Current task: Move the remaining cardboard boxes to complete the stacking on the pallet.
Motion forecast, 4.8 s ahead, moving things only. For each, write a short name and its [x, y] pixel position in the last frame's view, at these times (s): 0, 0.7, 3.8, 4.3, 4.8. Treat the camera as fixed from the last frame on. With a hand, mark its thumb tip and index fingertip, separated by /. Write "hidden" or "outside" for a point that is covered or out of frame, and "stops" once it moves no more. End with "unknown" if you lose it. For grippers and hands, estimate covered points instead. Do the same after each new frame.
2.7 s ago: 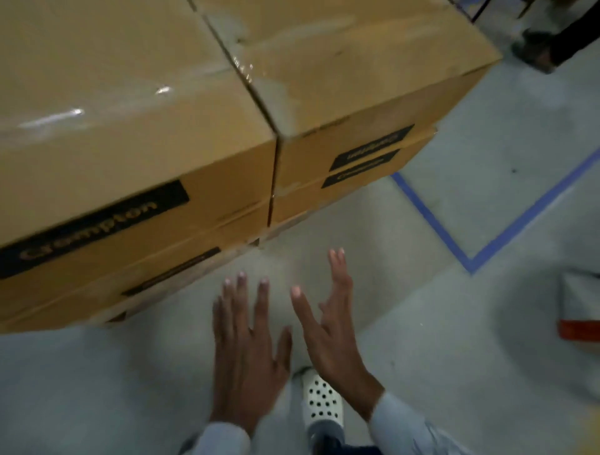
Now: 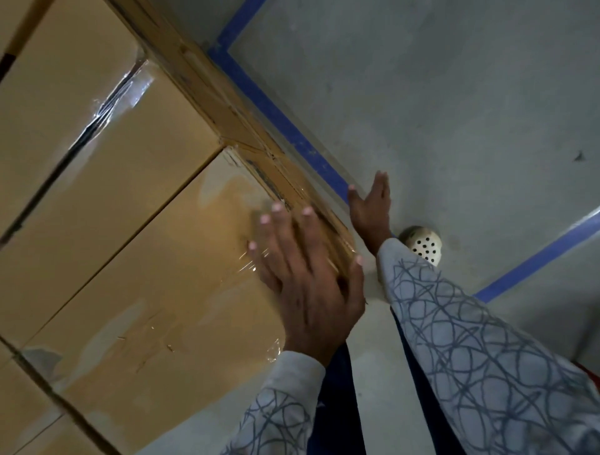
brown Crompton carton with dark taped seam: [80, 150] [80, 150] [24, 165] [62, 180] [64, 176]
brown Crompton carton with scuffed top: [173, 328] [179, 323] [149, 204] stops
left hand: [353, 253]/[301, 211] [346, 253]/[277, 218] [152, 46]/[113, 35] [128, 15]/outside [129, 17]/outside
right hand: [347, 191]/[374, 179] [326, 175]/[315, 187] [202, 76]/[211, 93] [216, 76]/[234, 108] [226, 55]/[225, 76]

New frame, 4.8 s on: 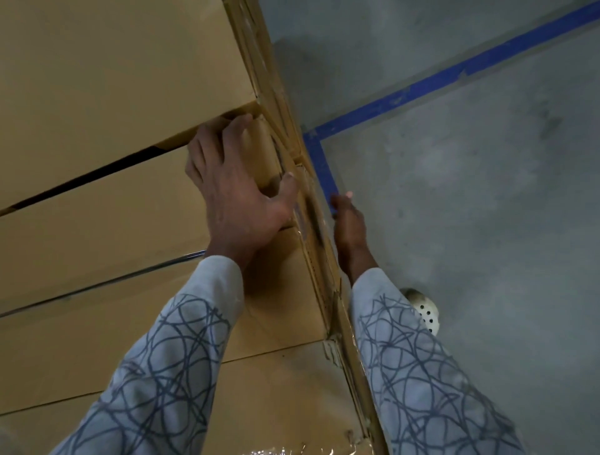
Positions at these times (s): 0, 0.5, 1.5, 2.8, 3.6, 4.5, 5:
brown Crompton carton with dark taped seam: [141, 272] [138, 273] [134, 278] [129, 279] [131, 285] stops
left hand: [291, 173]/[248, 125] [292, 173]/[256, 124] [293, 178]/[264, 130] [282, 154]/[262, 121] [282, 149]/[239, 86] [281, 154]/[240, 92] [281, 155]/[243, 98]
right hand: [343, 192]/[328, 198] [318, 213]/[325, 206] [314, 200]/[302, 210] [307, 334]/[326, 314] [287, 157]/[289, 147] [297, 161]/[300, 144] [330, 120]/[337, 133]

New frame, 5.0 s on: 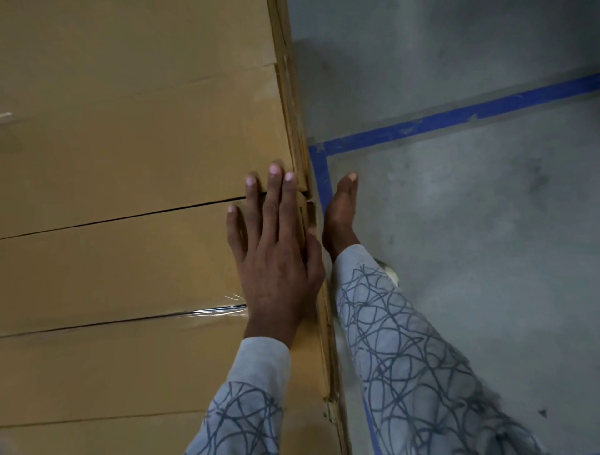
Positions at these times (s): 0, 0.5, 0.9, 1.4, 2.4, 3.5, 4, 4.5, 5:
left hand: [307, 229]/[280, 175] [307, 232]/[282, 176] [304, 148]/[261, 86] [298, 155]/[265, 91] [298, 151]/[266, 93] [283, 89]/[246, 18] [285, 54]/outside outside [271, 0]/outside
right hand: [350, 173]/[352, 177] [326, 154]/[290, 172] [315, 120]/[285, 138] [301, 108]/[279, 128] [341, 160]/[331, 154] [358, 73]/[351, 105] [307, 118]/[288, 141] [285, 117]/[296, 139] [255, 142]/[283, 118]

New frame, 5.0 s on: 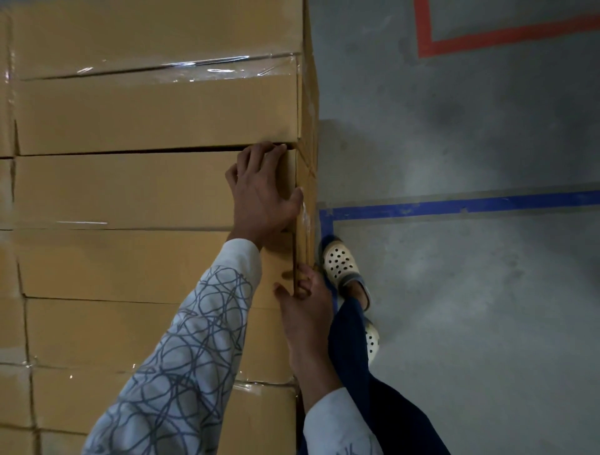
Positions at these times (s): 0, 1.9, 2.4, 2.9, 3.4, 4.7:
left hand: [301, 189]/[281, 149] [192, 283]/[147, 283] [216, 302]/[180, 301] [66, 235]/[30, 238] [36, 214]/[6, 219] [63, 449]/[39, 454]
right hand: [275, 280]/[297, 260] [193, 259]/[187, 216] [212, 287]/[199, 249] [38, 214]/[16, 185] [23, 196]/[4, 167] [49, 440]/[21, 431]

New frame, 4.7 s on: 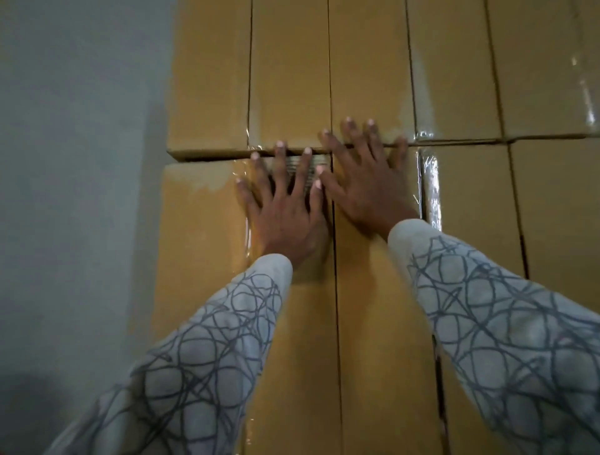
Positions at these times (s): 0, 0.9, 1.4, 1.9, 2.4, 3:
brown Crompton carton with scuffed top: [248, 310] [248, 310] [248, 310] [248, 310] [254, 314] [254, 330]

